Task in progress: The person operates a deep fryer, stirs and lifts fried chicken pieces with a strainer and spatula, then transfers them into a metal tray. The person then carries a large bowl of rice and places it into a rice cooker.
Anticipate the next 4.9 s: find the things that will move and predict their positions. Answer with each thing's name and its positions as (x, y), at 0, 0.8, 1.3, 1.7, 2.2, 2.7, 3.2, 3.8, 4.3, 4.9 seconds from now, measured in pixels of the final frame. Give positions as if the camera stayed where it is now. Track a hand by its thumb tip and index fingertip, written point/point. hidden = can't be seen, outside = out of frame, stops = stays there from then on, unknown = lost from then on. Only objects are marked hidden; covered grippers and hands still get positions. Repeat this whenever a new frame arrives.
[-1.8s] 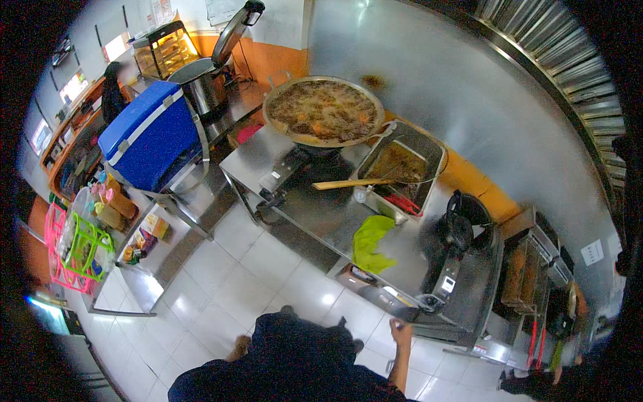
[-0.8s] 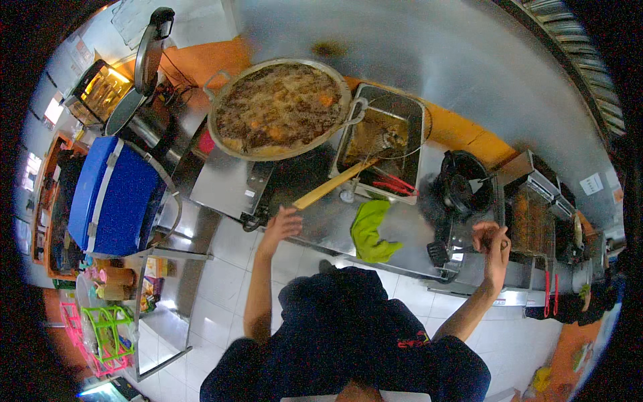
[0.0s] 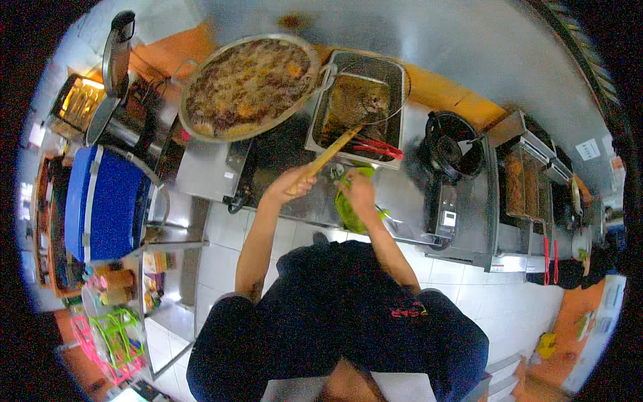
wire strainer with wooden handle: (354, 132) (354, 130) (349, 131) (348, 131) (346, 129) (344, 119) stops
black slotted spatula: (385, 218) (384, 198) (370, 188) (369, 176) (377, 185) (416, 218) (418, 221) (397, 220) (381, 219) (384, 214)
long-stem dial thermometer: (336, 175) (319, 202) (300, 197) (294, 202) (327, 186) (392, 193) (400, 217) (366, 165) (342, 144) (345, 138)
left hand: (311, 164)/(316, 170) (311, 152)/(321, 161) (294, 140)/(303, 148) (284, 140)/(292, 149) (279, 132)/(285, 140) (284, 109)/(290, 121) (271, 103)/(279, 114) (280, 101)/(290, 113) (277, 105)/(287, 119) (286, 105)/(296, 117)
right hand: (338, 183)/(349, 177) (332, 186)/(331, 178) (315, 170)/(307, 155) (311, 167)/(308, 163) (334, 182)/(326, 175) (415, 216)/(417, 210) (394, 211)/(399, 208) (362, 167)/(369, 165) (343, 162)/(351, 160) (342, 156)/(353, 151)

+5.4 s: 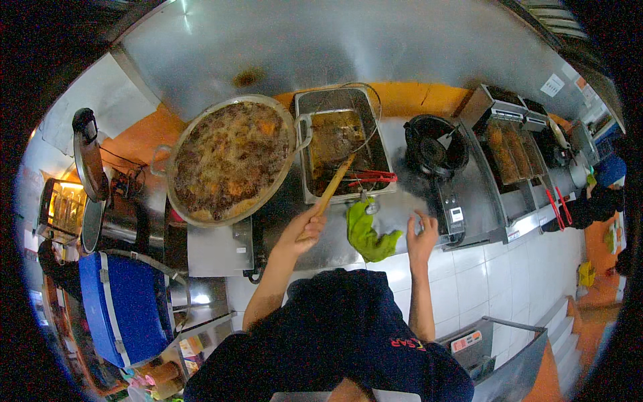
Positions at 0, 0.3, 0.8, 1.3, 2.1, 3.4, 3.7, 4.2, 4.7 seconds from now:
wire strainer with wooden handle: (348, 163) (364, 153) (365, 161) (365, 165) (398, 155) (375, 162) (390, 151) (398, 112) (282, 136)
black slotted spatula: (416, 245) (422, 247) (432, 250) (437, 260) hidden hidden hidden (451, 262) (451, 276)
long-stem dial thermometer: (365, 196) (365, 196) (385, 197) (392, 216) (390, 210) (372, 203) stops
left hand: (315, 204)/(326, 207) (322, 217)/(332, 216) (338, 219)/(345, 218) (339, 219)/(349, 217) (373, 219)/(378, 219) (361, 222)/(366, 219) (362, 229)/(372, 222) (377, 246)/(395, 228) (316, 285)/(306, 267)
right hand: (414, 218)/(418, 212) (436, 215)/(437, 210) (384, 211)/(390, 196) (397, 234)/(402, 224) (402, 226)/(406, 219) (382, 224)/(388, 205) (422, 215)/(428, 198) (447, 212)/(449, 203) (459, 223)/(459, 213)

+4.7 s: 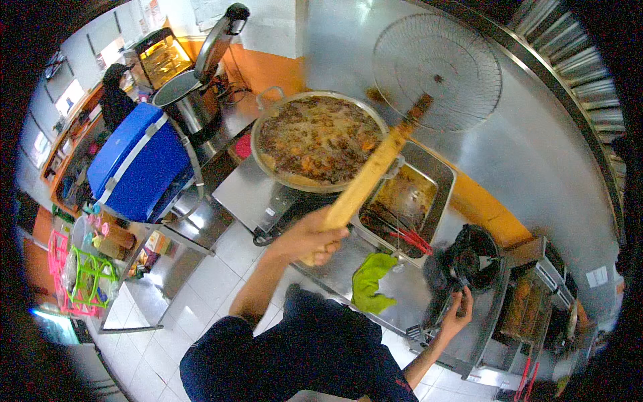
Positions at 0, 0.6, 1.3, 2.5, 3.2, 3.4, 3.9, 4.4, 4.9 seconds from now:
wire strainer with wooden handle: (407, 126) (253, 85) (254, 105) (212, 71) (213, 72) (215, 72) (217, 81) (211, 84) (231, 76)
black slotted spatula: (423, 333) (426, 320) (417, 325) (290, 245) (273, 231) (273, 222) (288, 153) (308, 88) (339, 83)
left hand: (345, 234)/(346, 220) (220, 192)/(211, 180) (210, 187)/(203, 178) (175, 74)/(177, 84) (177, 63)/(178, 75) (178, 66)/(179, 76) (173, 77)/(179, 79) (171, 80)/(175, 89) (175, 74)/(181, 81)
right hand: (460, 294)/(465, 287) (457, 281)/(461, 273) (450, 288)/(455, 281) (331, 225)/(343, 222) (317, 217)/(329, 215) (314, 215)/(321, 212) (316, 163)/(321, 154) (342, 54)/(335, 64) (371, 63)/(360, 72)

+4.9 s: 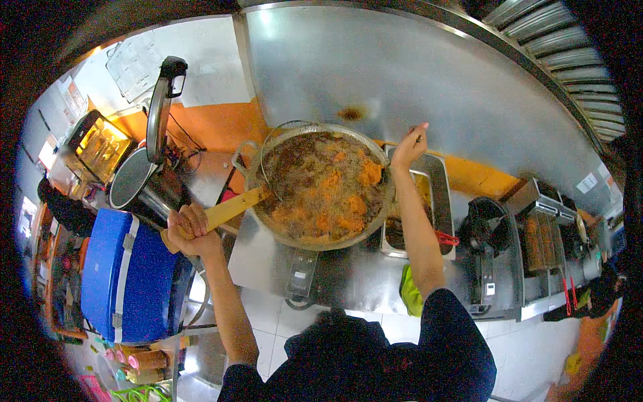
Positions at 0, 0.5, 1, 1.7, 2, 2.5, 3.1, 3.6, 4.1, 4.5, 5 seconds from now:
wire strainer with wooden handle: (261, 193) (271, 198) (225, 196) (206, 202) (213, 199) (211, 193) (201, 185) (200, 177) (207, 184) (211, 185) (228, 185)
black slotted spatula: (390, 154) (364, 156) (332, 159) (337, 152) (334, 158) (324, 152) (309, 141) (305, 135) (313, 131) (361, 153) (364, 161)
left hand: (165, 220)/(182, 228) (177, 231)/(195, 239) (151, 209)/(167, 223) (153, 208)/(162, 214) (157, 203)/(167, 214) (151, 192)/(164, 205) (149, 195)/(163, 207) (147, 193)/(160, 203) (151, 207)/(167, 214) (153, 205)/(169, 212) (157, 201)/(170, 212)
right hand: (425, 124)/(410, 136) (402, 116)/(389, 132) (363, 119)/(352, 139) (368, 105)/(357, 121) (357, 108)/(348, 125) (346, 115)/(336, 135) (345, 100)/(336, 123) (340, 99)/(330, 118) (361, 93)/(349, 113) (412, 128)/(394, 138) (405, 163)/(385, 167)

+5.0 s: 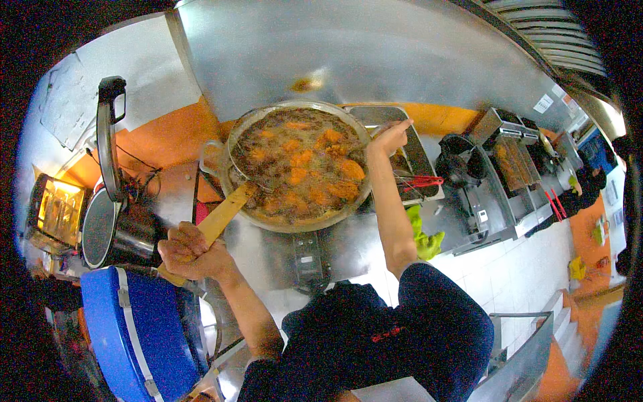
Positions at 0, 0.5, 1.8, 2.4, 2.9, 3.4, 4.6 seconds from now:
wire strainer with wooden handle: (246, 191) (223, 208) (199, 182) (190, 199) (192, 204) (194, 219) (208, 168)
black slotted spatula: (370, 127) (333, 135) (346, 132) (295, 136) (261, 132) (276, 155) hidden
left hand: (158, 249)/(181, 255) (151, 258)/(174, 260) (123, 218)/(139, 226) (135, 243)/(153, 247) (144, 256)/(162, 257) (143, 257)/(160, 260) (126, 208)/(137, 214)
right hand: (412, 120)/(394, 128) (380, 98)/(362, 114) (382, 116)/(366, 127) (333, 93)/(320, 117) (285, 94)/(281, 122) (318, 93)/(312, 121) (364, 95)/(351, 114)

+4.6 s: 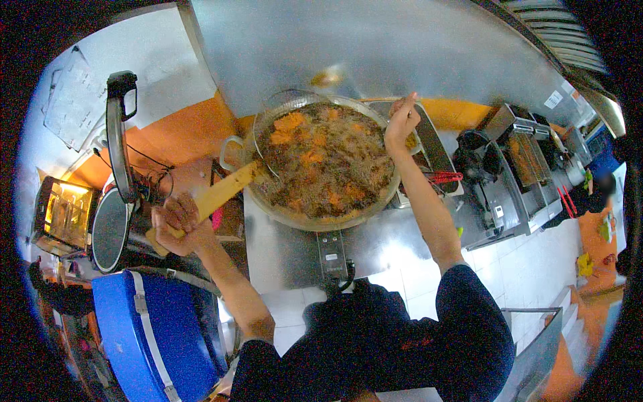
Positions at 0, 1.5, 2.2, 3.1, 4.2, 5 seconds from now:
wire strainer with wooden handle: (254, 170) (267, 214) (259, 196) (278, 213) (286, 207) (281, 216)
black slotted spatula: hidden (371, 120) (403, 168) (385, 125) (386, 111) (389, 124)
left hand: (155, 219)/(168, 225) (174, 264)/(196, 269) (161, 244)/(178, 250) (183, 279)/(209, 283) (185, 274)/(210, 281) (175, 268)/(198, 275)
right hand: (413, 95)/(399, 114) (437, 70)/(419, 93) (446, 136)/(428, 144) (436, 100)/(414, 110) (430, 85)/(417, 98) (437, 92)/(427, 111)

